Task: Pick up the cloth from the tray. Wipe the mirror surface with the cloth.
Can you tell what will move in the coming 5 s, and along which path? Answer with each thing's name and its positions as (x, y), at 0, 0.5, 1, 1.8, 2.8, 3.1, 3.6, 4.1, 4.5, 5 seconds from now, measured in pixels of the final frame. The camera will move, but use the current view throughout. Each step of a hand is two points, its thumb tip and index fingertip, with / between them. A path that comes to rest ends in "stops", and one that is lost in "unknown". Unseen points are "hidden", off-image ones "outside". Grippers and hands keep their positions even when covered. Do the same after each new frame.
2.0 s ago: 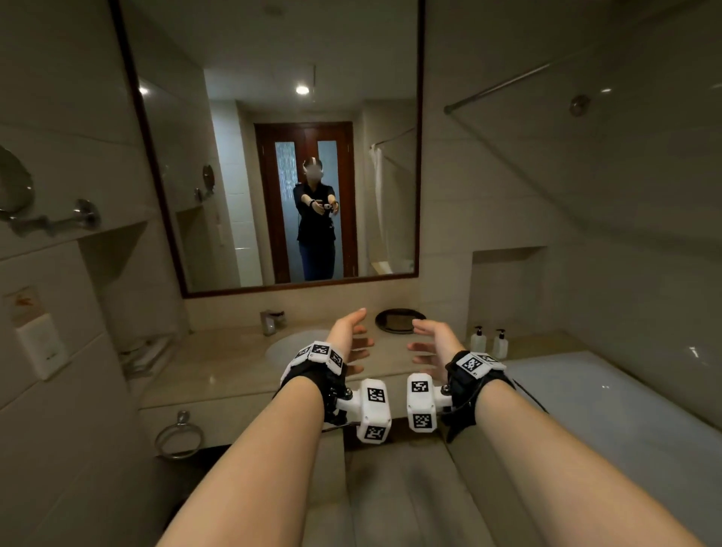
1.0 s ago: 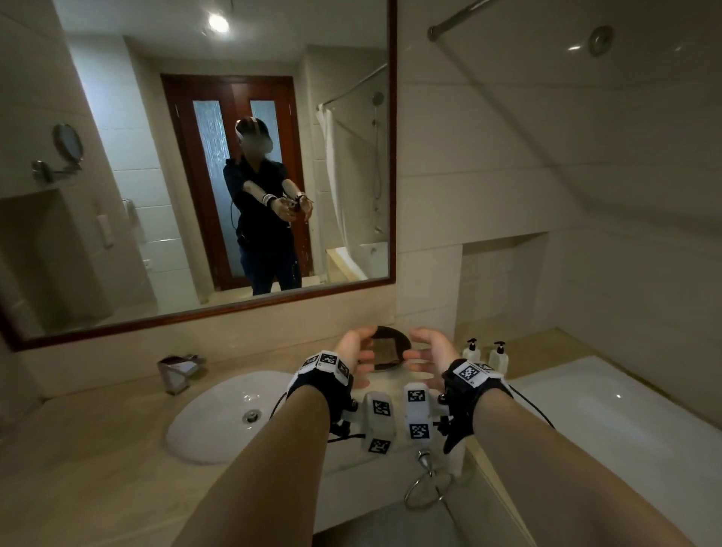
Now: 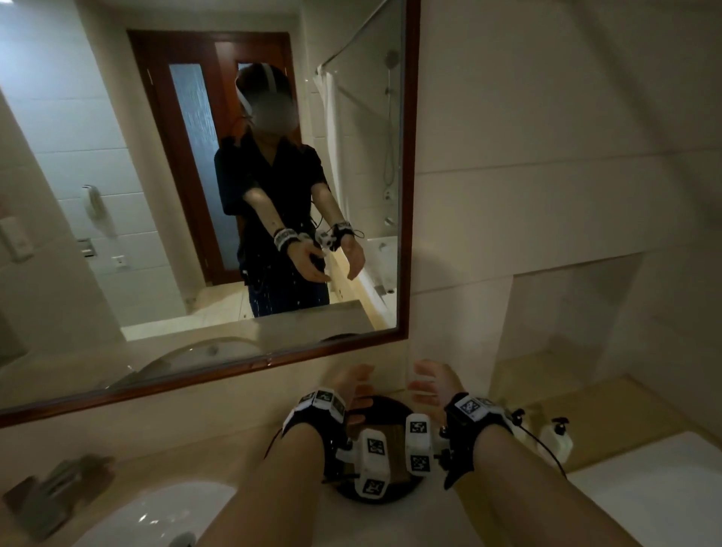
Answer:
brown striped cloth: (390, 444) (390, 444) (378, 452) (375, 451) (343, 318) (331, 262) (323, 242) (321, 238) (322, 241) (339, 202)
left hand: (374, 366)/(378, 376) (363, 392)/(363, 403) (355, 434)/(349, 443) (355, 444)/(350, 448) (317, 312)/(316, 313) (304, 251)/(305, 253) (290, 233)/(279, 236) (348, 246)/(319, 217) (349, 246)/(318, 220) (366, 205)/(333, 180)
right hand: (413, 364)/(408, 371) (400, 384)/(397, 393) (397, 424)/(400, 429) (389, 429)/(390, 429) (365, 304)/(369, 305) (354, 247)/(358, 249) (349, 226)/(358, 226) (357, 224)/(353, 227) (408, 207)/(416, 215) (405, 191)/(415, 197)

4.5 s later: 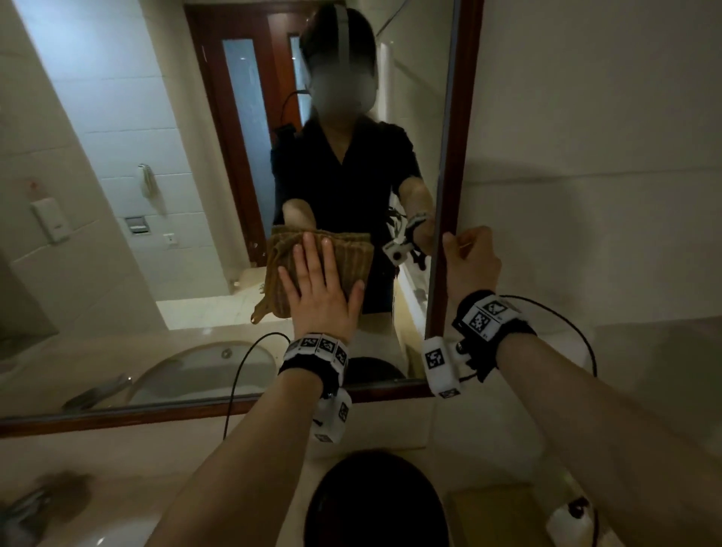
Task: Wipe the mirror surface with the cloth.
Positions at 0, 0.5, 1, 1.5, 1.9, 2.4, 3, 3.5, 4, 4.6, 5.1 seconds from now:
brown striped cloth: (320, 274) (341, 225) (373, 311) (380, 249) (326, 240) (334, 300) (313, 318) (270, 329) (250, 340) (236, 368) (251, 322)
left hand: (359, 281)/(318, 243) (386, 227)/(340, 190) (409, 318)/(376, 281) (420, 268)/(392, 226) (366, 232)/(318, 204) (372, 301)/(332, 271) (349, 310)/(302, 288) (307, 331)/(267, 301) (290, 336)/(245, 310) (272, 356)/(223, 339) (290, 328)/(253, 296)
right hand: (449, 233)/(460, 245) (446, 209)/(461, 219) (445, 211)/(456, 222) (450, 211)/(454, 221) (447, 212)/(455, 220) (449, 213)/(457, 224) (444, 235)/(456, 254) (358, 405)/(349, 411) (355, 397)/(347, 405) stops

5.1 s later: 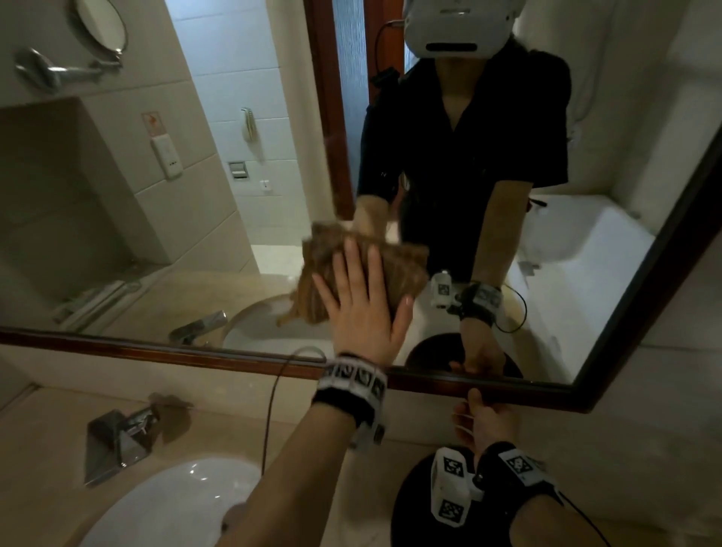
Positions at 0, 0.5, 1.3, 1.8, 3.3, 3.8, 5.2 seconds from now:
brown striped cloth: (360, 280) (385, 156) (410, 238) (421, 66) outside outside outside
left hand: (407, 294)/(366, 246) (450, 164)/(396, 102) (463, 259)/(428, 198) (499, 77)/outside outside outside outside
right hand: (471, 391)/(465, 398) (469, 390)/(464, 403) (468, 390)/(460, 401) (468, 390)/(459, 400) outside outside outside

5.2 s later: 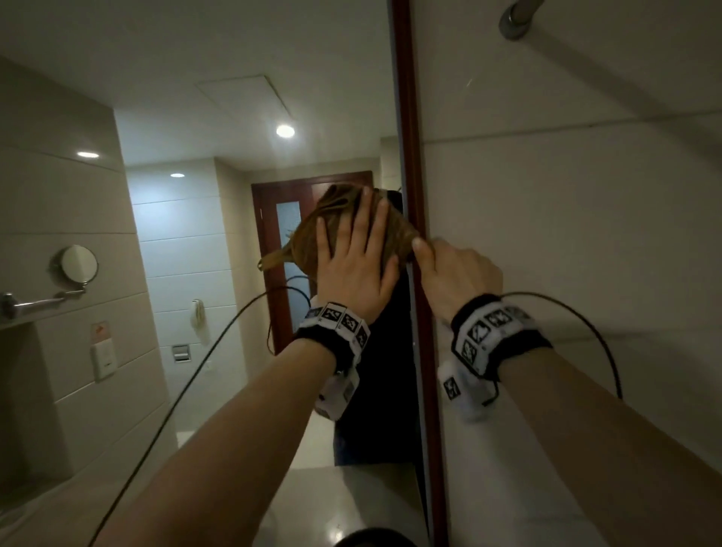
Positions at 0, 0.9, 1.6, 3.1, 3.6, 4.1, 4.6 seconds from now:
brown striped cloth: (347, 235) (349, 375) (340, 361) (316, 212) (353, 335) (326, 359) (325, 173)
left hand: (394, 256)/(379, 205) (382, 405)/(379, 353) (373, 389)/(372, 335) (363, 229)/(345, 179) (373, 367)/(390, 316) (363, 387)/(355, 332) (372, 193)/(348, 144)
right hand: (418, 240)/(433, 269) (415, 218)/(431, 258) stops

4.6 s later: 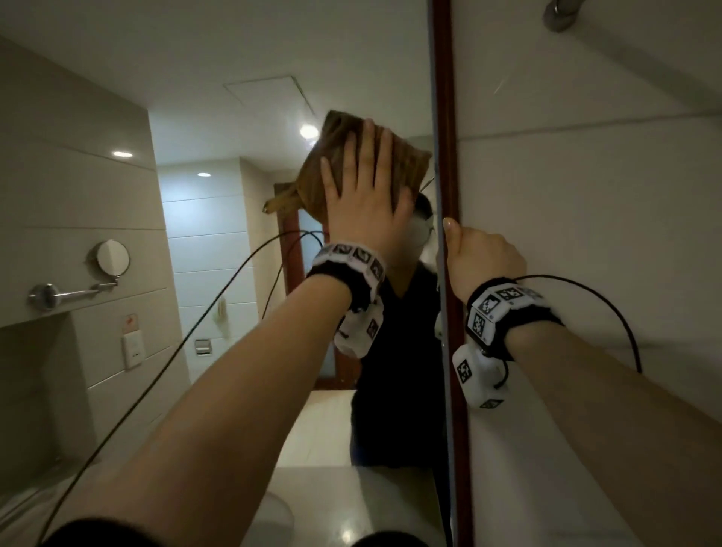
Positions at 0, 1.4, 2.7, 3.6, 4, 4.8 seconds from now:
brown striped cloth: (359, 169) outside outside outside outside outside
left hand: (406, 189)/(383, 140) outside outside outside outside outside
right hand: (450, 218)/(461, 255) outside outside outside outside outside

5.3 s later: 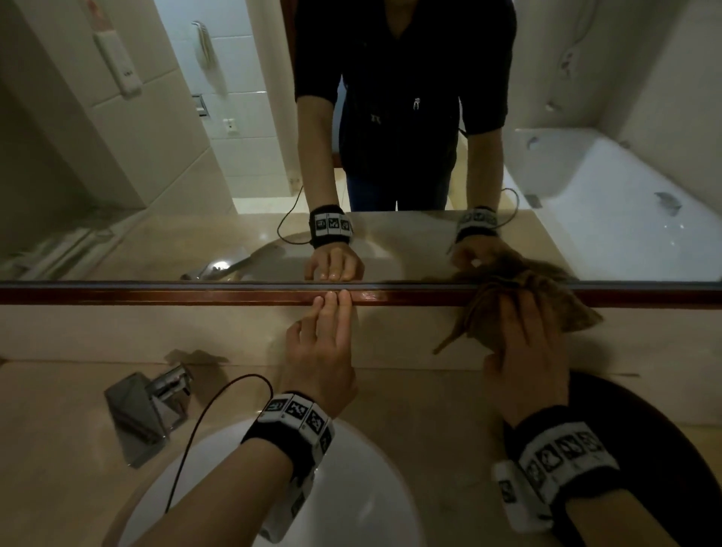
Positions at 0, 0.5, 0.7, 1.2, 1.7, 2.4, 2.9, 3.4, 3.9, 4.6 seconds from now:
brown striped cloth: (522, 309) (455, 304) (517, 308) (526, 309) (543, 310) (348, 306) (250, 307) (233, 306) (194, 303) (122, 316)
left hand: (341, 373)/(340, 301) (347, 372)/(338, 304) (344, 371)/(340, 302) (350, 375)/(339, 302) (354, 377)/(339, 304) (299, 370)/(310, 298) (208, 372)/(209, 294) (162, 360)/(148, 289) (150, 366)/(145, 289) (73, 360)/(67, 291)
right hand: (500, 362)/(510, 305) (438, 349)/(429, 300) (485, 342)/(498, 299) (507, 333)/(511, 297) (552, 304)/(559, 286) (334, 309)/(335, 292) (238, 311)/(245, 295) (235, 310)/(230, 294) (196, 315)/(185, 294) (141, 326)/(117, 295)

